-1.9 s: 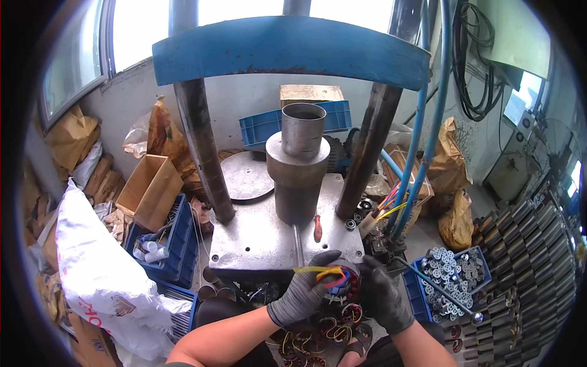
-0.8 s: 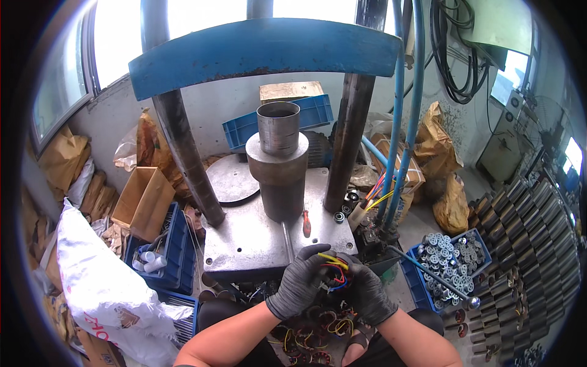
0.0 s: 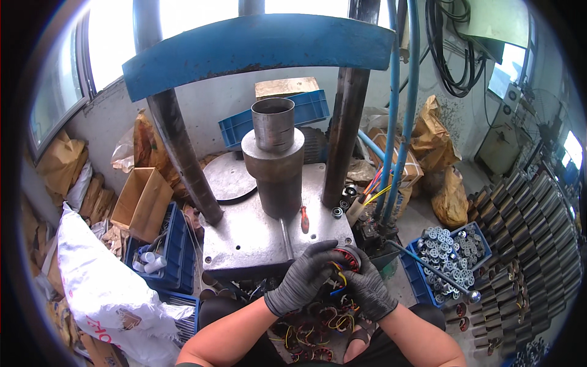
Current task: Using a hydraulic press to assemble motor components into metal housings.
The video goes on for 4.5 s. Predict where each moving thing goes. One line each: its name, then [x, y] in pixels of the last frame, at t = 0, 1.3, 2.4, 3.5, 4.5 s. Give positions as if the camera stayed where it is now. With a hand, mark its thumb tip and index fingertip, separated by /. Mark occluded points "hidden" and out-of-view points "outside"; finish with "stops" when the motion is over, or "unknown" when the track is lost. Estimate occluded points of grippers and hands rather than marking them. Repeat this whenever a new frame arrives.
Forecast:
wound motor stator with coloured wires: [343, 263] [320, 200] [272, 101] stops
shiny steel motor housing: hidden hidden hidden [213, 328] [163, 232]
press control lever with ball knob: [431, 268] [431, 268] [431, 268] [431, 268] [424, 218]
left hand: [330, 272]/[338, 258] [327, 219]/[301, 172] [267, 83]/[271, 86] [229, 326]/[219, 320] [162, 231]/[172, 212]
right hand: [338, 275]/[340, 250] [355, 242]/[342, 224] [349, 261]/[335, 246] [459, 276]/[454, 264] [449, 154]/[461, 124]

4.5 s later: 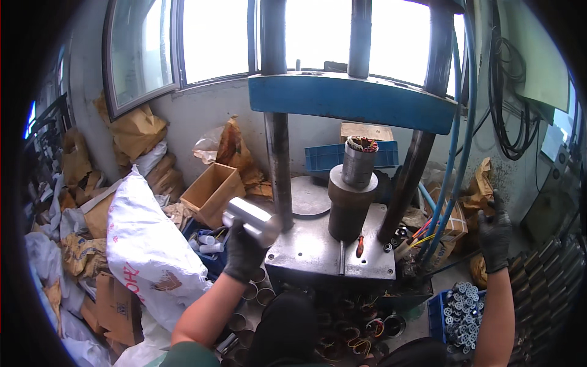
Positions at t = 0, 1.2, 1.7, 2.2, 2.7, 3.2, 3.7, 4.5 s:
shiny steel motor housing: [250, 221] [337, 125] [363, 122] [362, 126] [363, 126] [363, 127] [364, 128] [364, 132]
press control lever with ball knob: [454, 263] [446, 266] [447, 278] [438, 299] [438, 302] [434, 313] [435, 314] [456, 276]
left hand: [253, 220]/[261, 209] [340, 121]/[324, 114] [376, 121]/[357, 108] [374, 128]/[352, 113] [371, 143]/[351, 131] [368, 158]/[352, 144] [371, 160]/[352, 144] [349, 142]/[362, 142]
right hand: [483, 213]/[496, 188] [472, 216]/[479, 204] [473, 250]/[480, 238] [448, 331]/[448, 317] [445, 335]/[446, 323] [433, 353]/[436, 352] [436, 351]/[440, 352] [486, 240]/[487, 235]

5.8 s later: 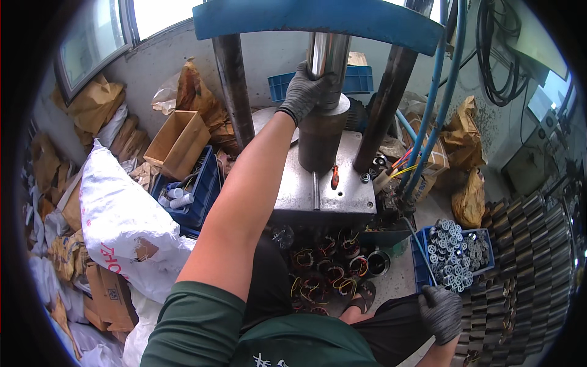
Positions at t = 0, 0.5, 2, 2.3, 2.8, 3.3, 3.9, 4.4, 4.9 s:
shiny steel motor housing: [327, 61] [327, 67] [326, 75] [327, 77] [327, 78] [328, 78] [327, 78] [326, 79] [310, 95]
press control lever with ball knob: [421, 254] [421, 253] [425, 254] [425, 252] [424, 253] [425, 252] [424, 251] [445, 206] [447, 197]
left hand: [336, 78]/[317, 64] [337, 80]/[315, 64] [337, 86]/[321, 75] [336, 88]/[318, 77] [336, 89]/[318, 78] [336, 90]/[318, 80] [336, 90]/[318, 81] [339, 84]/[312, 60] [327, 114]/[299, 89]
right hand: [423, 296]/[425, 291] [426, 299]/[427, 295] [430, 298]/[428, 288] [431, 298]/[429, 287] [430, 298]/[429, 288] [436, 288]/[434, 277] [438, 289]/[435, 279] [474, 155]/[478, 147] [468, 140]/[478, 130]

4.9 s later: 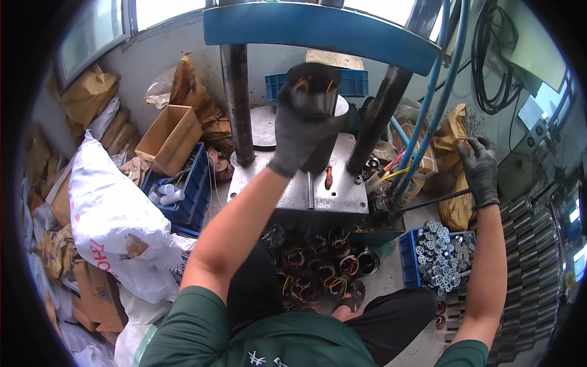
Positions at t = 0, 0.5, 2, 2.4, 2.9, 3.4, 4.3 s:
wound motor stator with coloured wires: [312, 84] hidden hidden [336, 168] [405, 267] [390, 351] [433, 337]
shiny steel motor housing: [312, 95] [279, 154] [290, 151] [333, 171] [404, 269] [385, 350] [428, 337]
press control lever with ball knob: [438, 199] [418, 238] [428, 246] stops
left hand: [327, 116]/[302, 89] [282, 154]/[279, 146] [300, 159]/[292, 143] [340, 196]/[321, 153] [341, 225]/[351, 205] [313, 242]/[329, 232] [312, 235]/[319, 228]
right hand: [460, 146]/[470, 137] [431, 258]/[435, 229] [323, 107]/[343, 89] [348, 172]/[339, 159] [407, 272]/[405, 261] [386, 349]/[383, 347] [430, 338]/[433, 342]

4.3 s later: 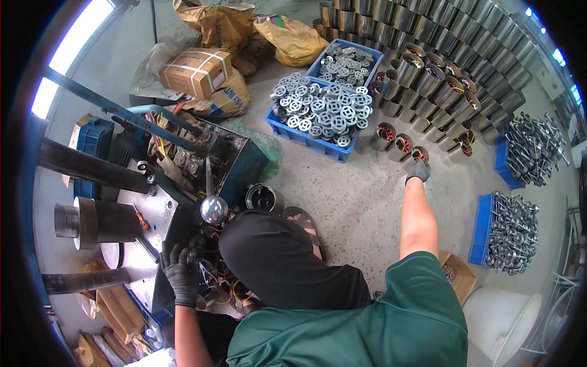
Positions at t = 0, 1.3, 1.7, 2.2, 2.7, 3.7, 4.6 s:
wound motor stator with coloured wires: hidden [234, 223] [228, 227] [170, 247] [158, 245] [170, 242] [163, 250]
left hand: [191, 260]/[186, 251] [147, 244]/[139, 239] [143, 244]/[135, 239] [175, 264]/[163, 234] [179, 255]/[135, 247] [172, 252]/[159, 236] [168, 253]/[146, 243]
right hand: [418, 158]/[425, 157] [252, 230]/[244, 223] [241, 238]/[232, 227] [185, 254]/[172, 247] [151, 222]/[152, 233] [175, 259]/[163, 228] [155, 243]/[153, 231]

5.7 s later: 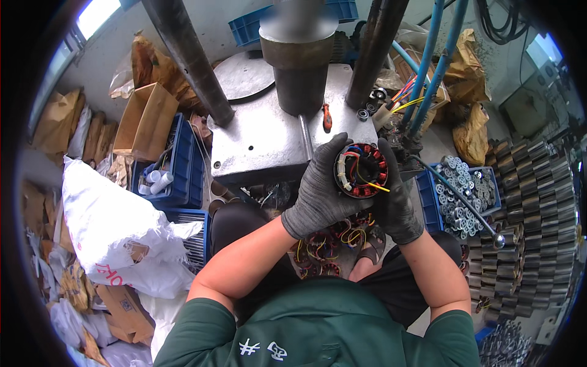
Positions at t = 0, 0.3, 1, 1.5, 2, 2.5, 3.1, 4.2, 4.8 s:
wound motor stator with coloured wires: [361, 171] [359, 173] [361, 185] [361, 181] [340, 140] outside outside hidden hidden
left hand: [369, 203]/[343, 140] [367, 206]/[348, 146] [364, 211]/[366, 164] [368, 210]/[356, 158] [355, 170]/[329, 114] outside outside [234, 250]/[224, 243] [233, 246]/[221, 250]
right hand: [396, 184]/[377, 141] [372, 173]/[368, 146] [369, 172]/[369, 155] [392, 158]/[393, 144] [408, 153]/[418, 135] [382, 162]/[383, 147] [375, 173]/[374, 157] [505, 209]/[505, 189] [507, 190]/[514, 180]

